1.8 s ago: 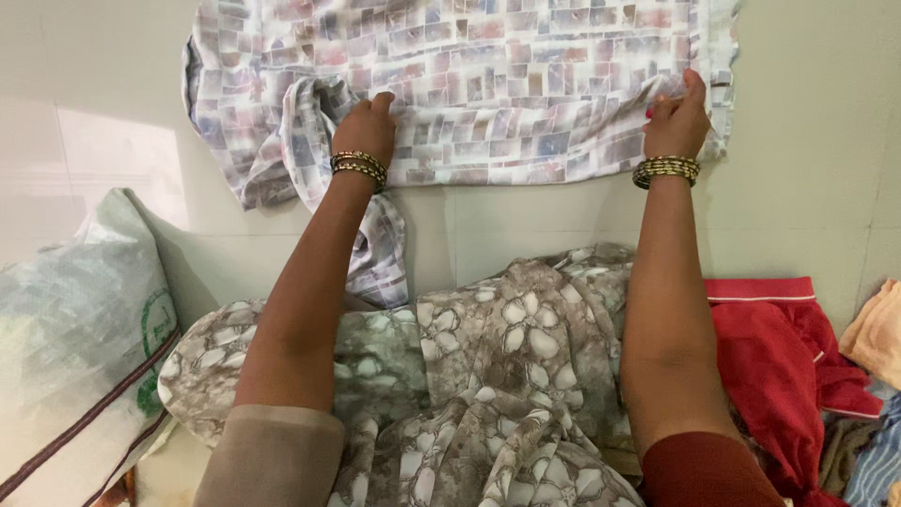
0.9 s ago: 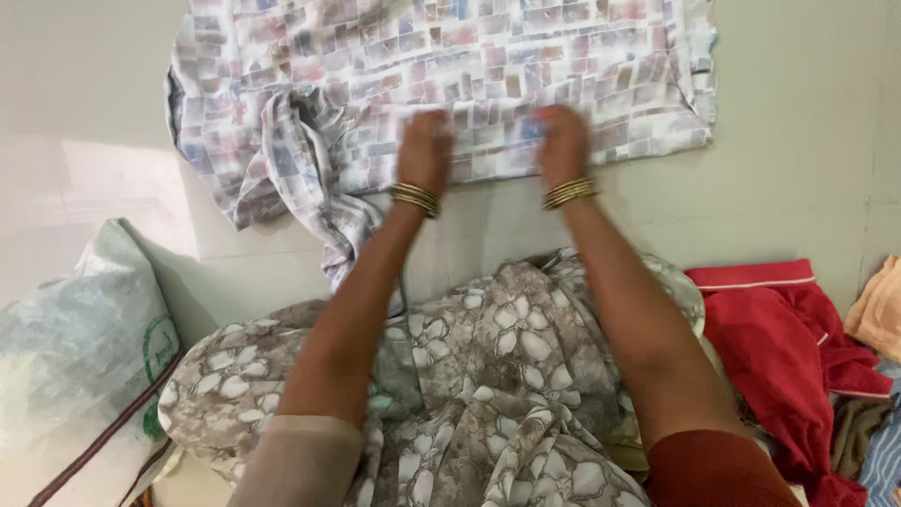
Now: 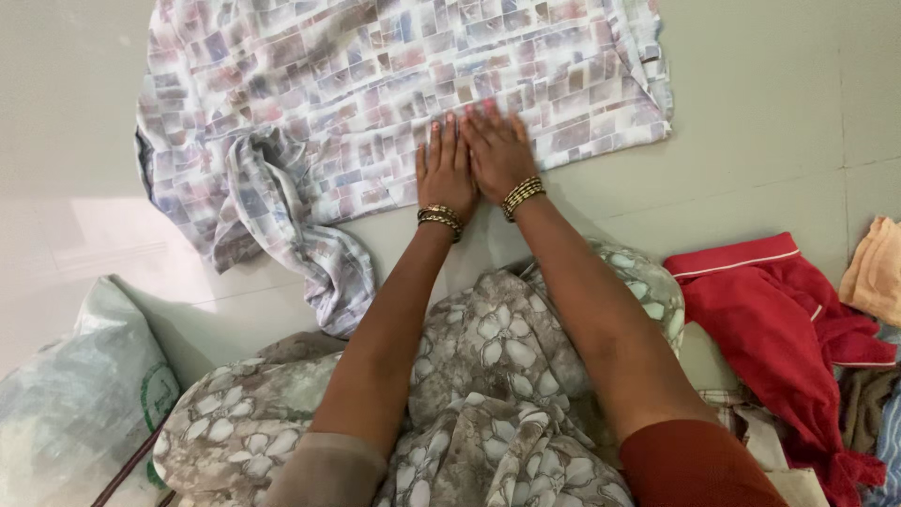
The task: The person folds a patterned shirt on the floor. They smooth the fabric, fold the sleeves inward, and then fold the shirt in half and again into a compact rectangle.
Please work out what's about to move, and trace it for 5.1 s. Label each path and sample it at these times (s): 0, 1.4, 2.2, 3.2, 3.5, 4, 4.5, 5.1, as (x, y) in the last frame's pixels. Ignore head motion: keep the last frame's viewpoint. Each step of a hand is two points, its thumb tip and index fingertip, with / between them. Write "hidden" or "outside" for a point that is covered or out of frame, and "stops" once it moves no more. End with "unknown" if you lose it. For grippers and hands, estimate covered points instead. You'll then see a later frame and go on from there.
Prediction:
patterned long-sleeved shirt: (401, 92) (404, 98) (390, 123) (375, 101) (377, 100) (379, 100) (370, 112) (382, 105)
left hand: (474, 159)/(461, 120) (347, 207)/(311, 174) (315, 302)/(307, 278) (262, 238)/(256, 231) (227, 201)/(223, 199) (227, 208)/(208, 213) (303, 223)/(273, 218) (341, 203)/(298, 189)
right hand: (474, 147)/(468, 117) (495, 146)/(514, 95) (512, 166)/(533, 116) (523, 152)/(551, 104) (526, 146)/(554, 97) (534, 149)/(559, 108) (321, 256)/(297, 224) (390, 196)/(386, 162)

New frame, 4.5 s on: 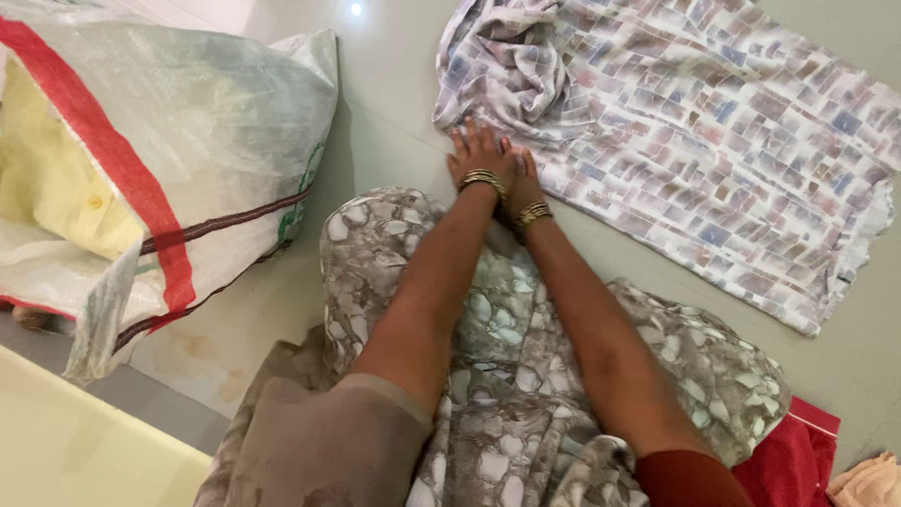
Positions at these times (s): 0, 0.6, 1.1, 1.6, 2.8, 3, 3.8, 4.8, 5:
patterned long-sleeved shirt: (669, 134) (673, 136) (661, 134) (685, 144) (646, 140) (651, 119) (656, 137) (646, 155) (640, 153)
left hand: (517, 151)/(487, 123) (571, 167)/(549, 126) (600, 210)/(600, 161) (538, 192)/(518, 153) (499, 62)/(476, 48) (521, 3)/outside (626, 186)/(635, 190) (634, 245)/(628, 225) (636, 243)/(635, 228)
right hand: (487, 184)/(495, 144) (582, 192)/(605, 168) (684, 251)/(717, 220) (709, 255)/(725, 243) (616, 239)/(649, 209) (595, 241)/(629, 198) (686, 218)/(658, 192) (686, 244)/(658, 218) (686, 246)/(707, 216)

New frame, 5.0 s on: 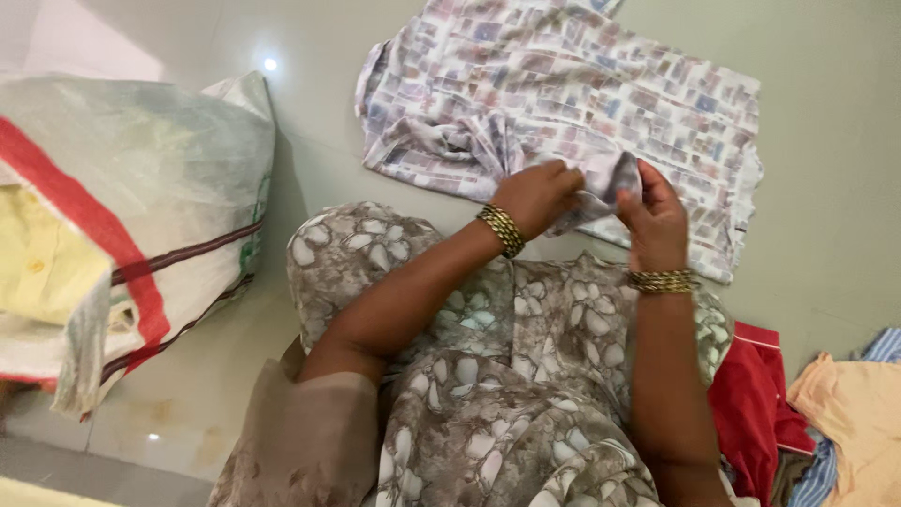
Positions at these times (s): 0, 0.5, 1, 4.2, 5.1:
patterned long-sleeved shirt: (563, 124) (563, 121) (572, 128) (582, 124) (580, 119)
left hand: (576, 202)/(572, 189) (538, 167)/(529, 166) (497, 176)/(491, 134) (500, 145)/(501, 142) (474, 115)/(441, 143)
right hand: (618, 198)/(631, 171) (678, 140)/(680, 136) outside outside (669, 223)/(678, 215)

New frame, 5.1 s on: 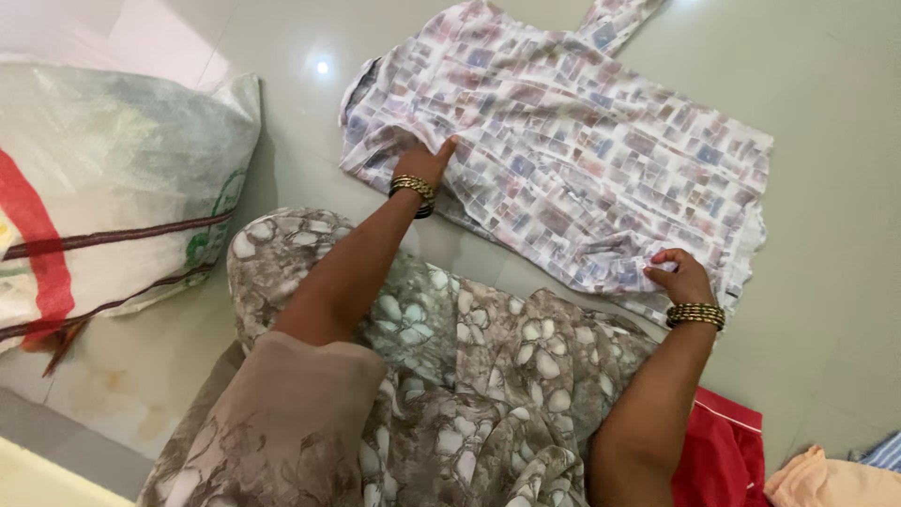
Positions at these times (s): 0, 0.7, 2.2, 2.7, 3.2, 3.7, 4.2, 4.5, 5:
patterned long-sleeved shirt: (563, 155) (567, 151) (574, 166) (578, 166) (565, 169) (582, 157) (581, 166) (582, 180) (583, 182)
left hand: (457, 138)/(427, 160) (407, 135)/(414, 142) (454, 166)/(439, 138) (427, 148)/(417, 137) (505, 159)/(516, 148) (513, 179)/(517, 149) (527, 219)/(540, 187) (516, 233)/(522, 197) (428, 157)/(425, 146)
right hand: (645, 271)/(655, 264) (699, 262)/(704, 251) (664, 296)/(674, 290) (661, 296)/(672, 288) (574, 191)/(572, 187) (528, 194)/(550, 171) (556, 244)/(572, 214) (566, 267)/(598, 247) (582, 275)/(593, 270)

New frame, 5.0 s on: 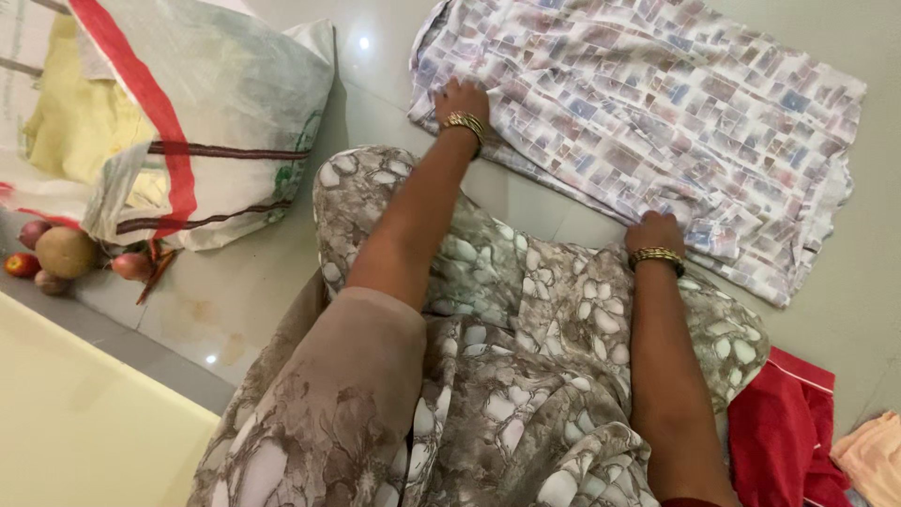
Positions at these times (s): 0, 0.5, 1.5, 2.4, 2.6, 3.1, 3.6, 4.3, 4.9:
patterned long-sleeved shirt: (641, 124) (640, 119) (643, 119) (636, 118) (639, 121) (631, 124) (631, 120) (648, 125) (625, 144)
left hand: (482, 103)/(479, 93) (474, 97)/(477, 98) (487, 101)/(493, 101) (480, 96)/(485, 97) (483, 107)/(484, 107) (458, 133)/(458, 116) (499, 127)/(494, 120) (548, 132)/(534, 94) (564, 166)/(553, 139)
right hand: (635, 224)/(647, 220) (629, 233)/(651, 219) (629, 234)/(655, 216) (626, 236)/(651, 218) (626, 235)/(650, 221) (630, 237)/(650, 220) (621, 212)/(638, 203) (660, 195)/(691, 188) (641, 219)/(653, 207)

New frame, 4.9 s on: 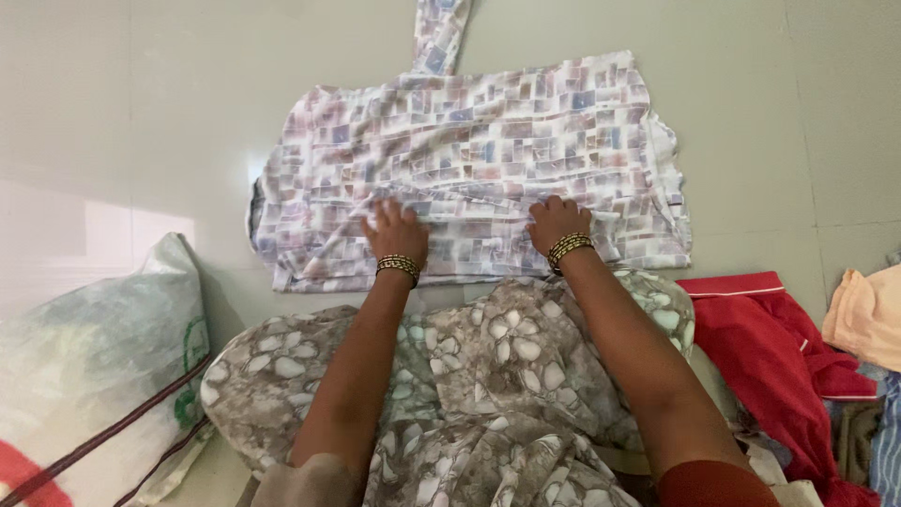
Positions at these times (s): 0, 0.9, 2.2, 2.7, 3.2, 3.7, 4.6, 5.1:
patterned long-sleeved shirt: (472, 176) (477, 143) (472, 201) (458, 201) (472, 193) (461, 190) stops
left hand: (432, 226)/(413, 207) (400, 53)/(416, 29) (400, 196)/(407, 188) (515, 179)/(509, 148) (533, 164)/(531, 133) (517, 156)/(500, 118) (526, 178)/(520, 145) (526, 177)/(519, 145)
right hand: (527, 227)/(533, 208) (618, 39)/(607, 18) (634, 184)/(627, 174) (517, 176)/(521, 149) (540, 150)/(550, 120) (563, 133)/(583, 102) (642, 181)/(649, 170) (632, 172)/(641, 172)

